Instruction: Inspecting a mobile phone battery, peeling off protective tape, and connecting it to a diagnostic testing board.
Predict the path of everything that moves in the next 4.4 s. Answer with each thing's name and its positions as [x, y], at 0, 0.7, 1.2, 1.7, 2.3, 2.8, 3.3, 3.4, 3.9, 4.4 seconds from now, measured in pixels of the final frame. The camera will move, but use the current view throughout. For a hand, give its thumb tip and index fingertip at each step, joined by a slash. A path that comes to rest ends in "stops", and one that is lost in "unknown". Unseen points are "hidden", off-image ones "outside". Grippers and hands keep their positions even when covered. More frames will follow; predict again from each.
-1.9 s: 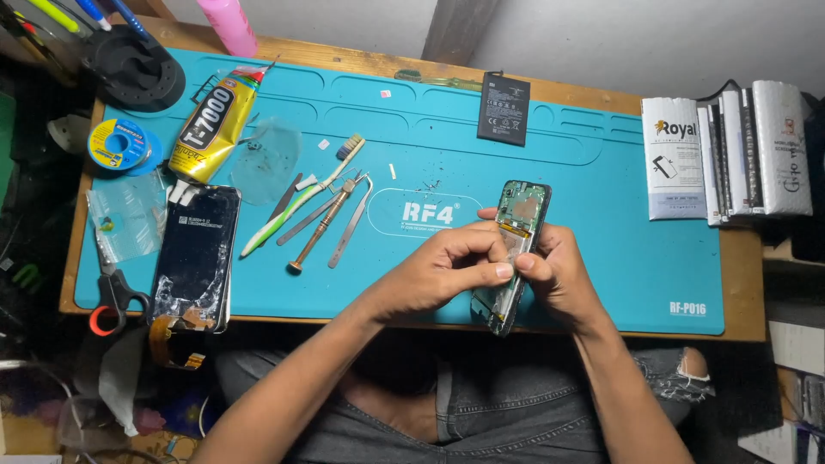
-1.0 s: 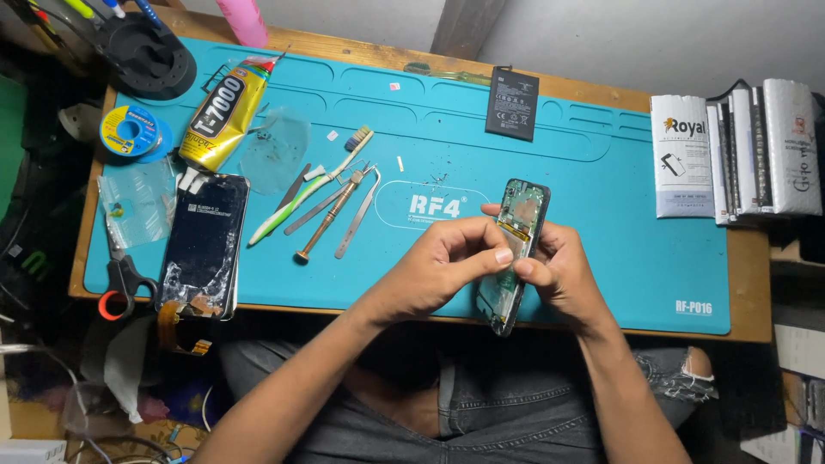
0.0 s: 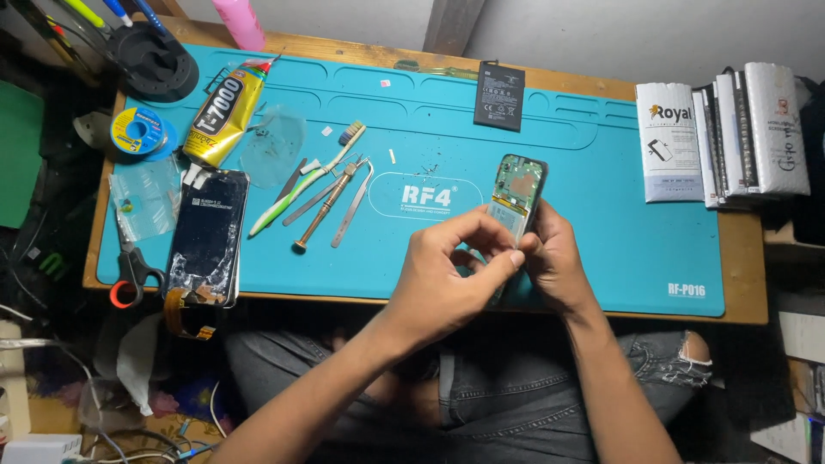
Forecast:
opened smartphone with exposed circuit board: [509, 226] [497, 242] [496, 250] [489, 257] [486, 255] [498, 244] [489, 241] [484, 239] [497, 235] [509, 219]
silver phone battery with yellow edges: [505, 229] [503, 259] [500, 269] [487, 272] [483, 265] [491, 254] [484, 251] [479, 251] [495, 249] hidden
clear protective tape with green pull tab: hidden [533, 261] hidden hidden hidden hidden hidden hidden [525, 253] [513, 258]
left hand: [515, 254]/[514, 247] [495, 252]/[517, 245] [497, 246]/[511, 223] [494, 255]/[498, 235] [495, 251]/[487, 239] [502, 252]/[493, 203] [487, 250]/[484, 211] [480, 250]/[478, 209] [481, 233]/[467, 220] [499, 245]/[490, 257]
right hand: [522, 236]/[501, 189] [516, 267]/[498, 228] [530, 258]/[507, 238] [522, 270]/[498, 257] [514, 283]/[484, 276] [502, 280]/[491, 216] [483, 286]/[472, 230] [484, 283]/[483, 215] [507, 272]/[509, 211] [494, 258]/[516, 199]

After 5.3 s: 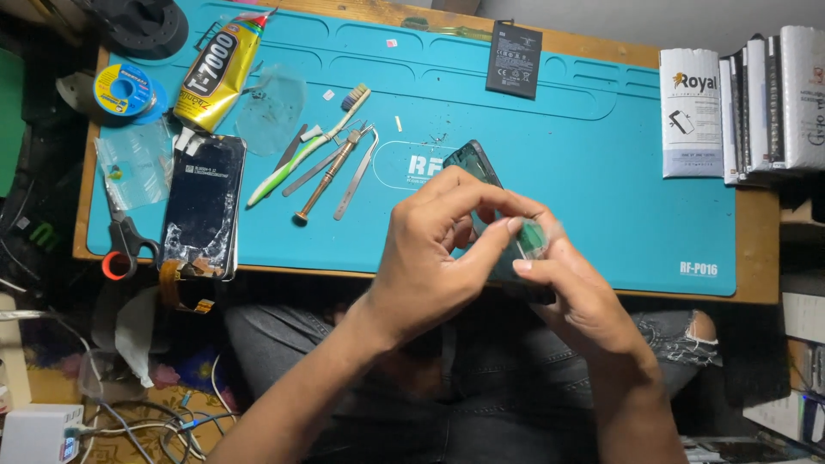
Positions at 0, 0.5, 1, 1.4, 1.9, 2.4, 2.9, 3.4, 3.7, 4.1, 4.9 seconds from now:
opened smartphone with exposed circuit board: [496, 219] [500, 233] [485, 215] [474, 200] [492, 179] [483, 192] [481, 192] [484, 187] [482, 184] [480, 177] [482, 172]
clear protective tape with green pull tab: [532, 237] [514, 207] [506, 211] [504, 208] [500, 201] [491, 212] [492, 212] [502, 200] [503, 197] stops
left hand: [513, 218]/[532, 210] [491, 199]/[499, 202] [493, 200]/[499, 203] [488, 211]/[486, 225] [497, 193]/[504, 201] [488, 213]/[489, 217] [488, 209]/[487, 220] [498, 200]/[502, 208] [499, 196]/[503, 206] [499, 194]/[504, 202] [496, 192]/[499, 201]
right hand: [518, 260]/[490, 199] [515, 226]/[519, 209] [516, 211]/[505, 209] [514, 204]/[508, 204] [509, 206]/[503, 198] [504, 221]/[498, 217] [509, 212]/[502, 214] [512, 204]/[511, 205] [515, 202]/[512, 200] [507, 200]/[522, 199] [511, 195]/[525, 196]

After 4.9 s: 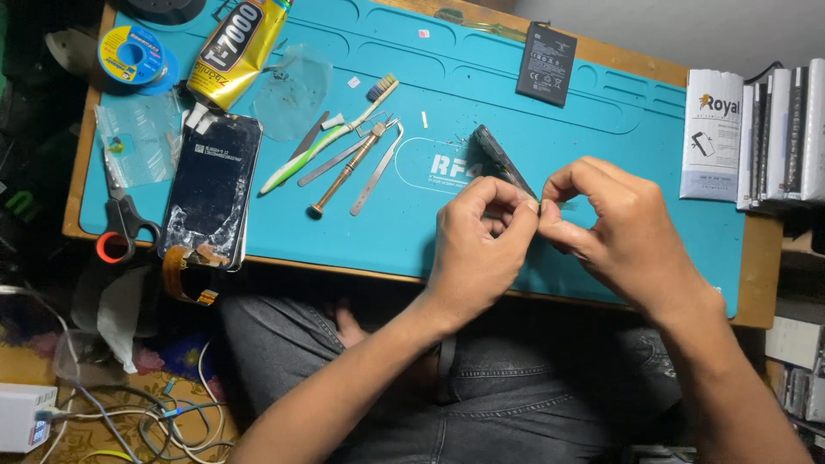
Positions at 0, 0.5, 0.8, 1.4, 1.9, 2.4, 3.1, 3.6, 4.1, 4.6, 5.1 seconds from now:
opened smartphone with exposed circuit board: [516, 180] [526, 186] [524, 183] [520, 189] [527, 182] stops
clear protective tape with green pull tab: [539, 206] [546, 208] [541, 202] [532, 220] [545, 202] [545, 200] [553, 208] [548, 201] [546, 202] [547, 197] [558, 197]
left hand: [530, 203]/[532, 212] [534, 200]/[532, 214] [534, 199]/[534, 211] [521, 210]/[516, 215] [536, 195]/[536, 207] [541, 197]/[535, 209] [536, 193]/[539, 204] [543, 197]/[534, 203] [533, 207]/[523, 187] [570, 203]/[535, 225] [541, 211]/[534, 219]
right hand: [542, 207]/[557, 209] [557, 198]/[549, 208] [549, 201]/[551, 206] [583, 156]/[581, 174] [555, 203]/[554, 207] [552, 193]/[554, 203] [536, 231]/[551, 194] [556, 202]/[554, 209] [561, 195]/[555, 204] [562, 202]/[557, 211] [576, 183]/[569, 195]

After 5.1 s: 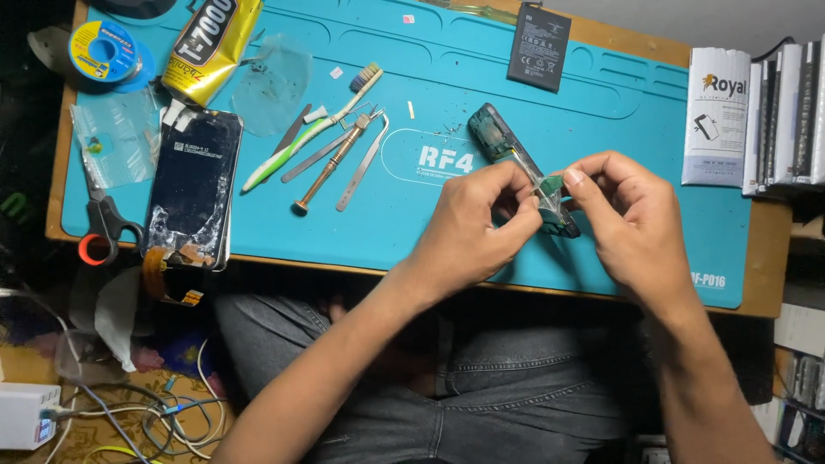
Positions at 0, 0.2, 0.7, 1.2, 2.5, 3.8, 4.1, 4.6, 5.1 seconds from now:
opened smartphone with exposed circuit board: [523, 170] [524, 170] [526, 170] [521, 162] [526, 160] [531, 180] [531, 176] [556, 184] [545, 184]
silver phone battery with yellow edges: [528, 183] [529, 182] [531, 180] hidden [534, 174] [539, 198] [536, 195] [546, 197] [537, 205]
clear protective tape with green pull tab: [550, 188] [551, 187] [553, 189] [546, 172] [550, 174] [557, 190] [561, 192] [557, 214] [553, 237]
left hand: [532, 203]/[524, 213] [532, 198]/[526, 210] [538, 183]/[532, 200] [535, 181]/[522, 190] [543, 173]/[536, 185] [533, 189]/[532, 201] [553, 190]/[540, 199] [574, 224]/[573, 224] [543, 197]/[557, 164]
right hand: [570, 173]/[564, 186] [570, 174]/[566, 185] [567, 182]/[563, 192] [557, 170]/[557, 177] [544, 176]/[562, 164] [571, 182]/[569, 186] [575, 187]/[574, 196] [573, 172]/[565, 164] [575, 194]/[565, 182]

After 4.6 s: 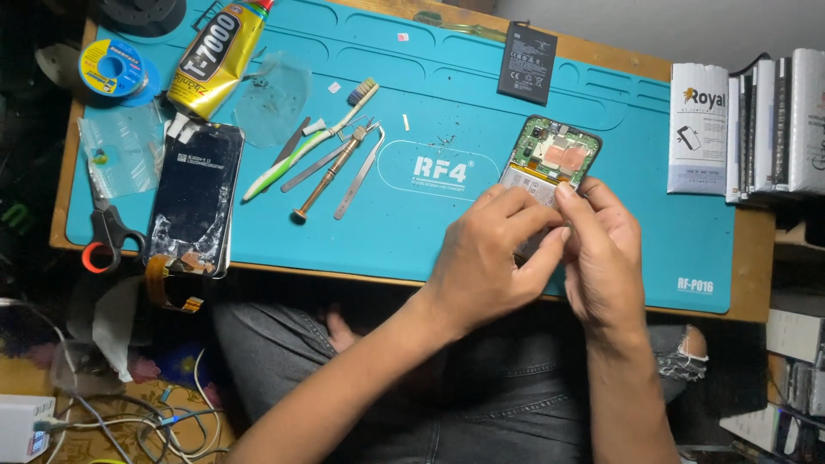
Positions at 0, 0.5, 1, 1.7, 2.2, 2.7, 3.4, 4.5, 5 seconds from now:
opened smartphone with exposed circuit board: [543, 189] [533, 190] [531, 189] [521, 189] [504, 187] [493, 187] [492, 184] [487, 185] [485, 186]
silver phone battery with yellow edges: [534, 202] [526, 210] [525, 217] [515, 211] [502, 203] [493, 204] [494, 199] stops
clear protective tape with green pull tab: [545, 219] [542, 241] [557, 230] [546, 226] [532, 226] [529, 218] [525, 202] stops
left hand: [561, 227]/[559, 227] [530, 202]/[542, 170] [545, 229]/[538, 175] [539, 238]/[532, 217] [518, 222]/[515, 227] [514, 213]/[510, 219] [515, 202]/[509, 199] [505, 202]/[512, 198] [503, 206]/[512, 201]
right hand: [559, 178]/[552, 171] [562, 200]/[553, 188] [563, 209]/[550, 184] [557, 212]/[542, 179] [524, 236]/[531, 170] [529, 234]/[549, 214] [545, 206]/[544, 209] [519, 203]/[543, 192] [529, 200]/[531, 197]

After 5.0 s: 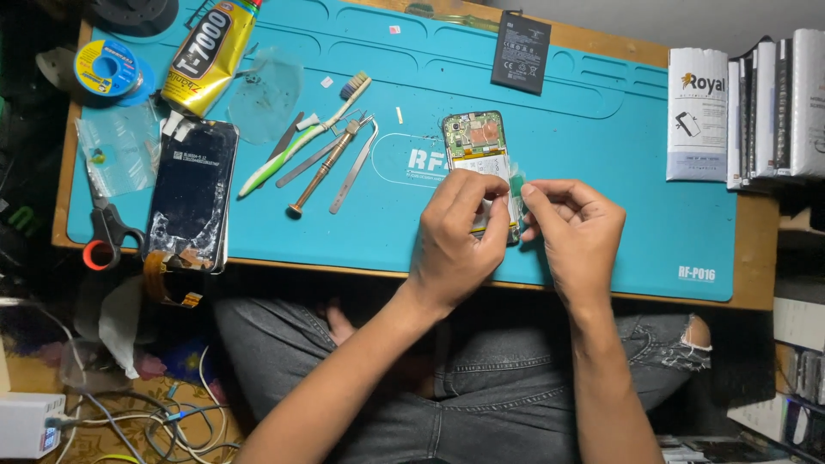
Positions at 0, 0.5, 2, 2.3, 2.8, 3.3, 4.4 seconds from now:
opened smartphone with exposed circuit board: [481, 178] [481, 178] [509, 177] [509, 180] [509, 179] [509, 180] [517, 173]
silver phone battery with yellow edges: [485, 191] [485, 191] [509, 202] [507, 204] [507, 203] [505, 199] [512, 192]
clear protective tape with green pull tab: [518, 188] [515, 187] [547, 196] [536, 198] stops
left hand: [498, 198]/[506, 192] [494, 194]/[500, 190] [547, 195]/[550, 188] [544, 193]/[546, 188] [537, 194]/[535, 193] [534, 196]/[543, 184] [534, 177]/[533, 169]
right hand: [526, 192]/[527, 188] [521, 187]/[518, 194] [546, 192]/[536, 199] [538, 196]/[528, 201] [535, 190]/[526, 196] [534, 191]/[525, 199] [544, 192]/[532, 198]

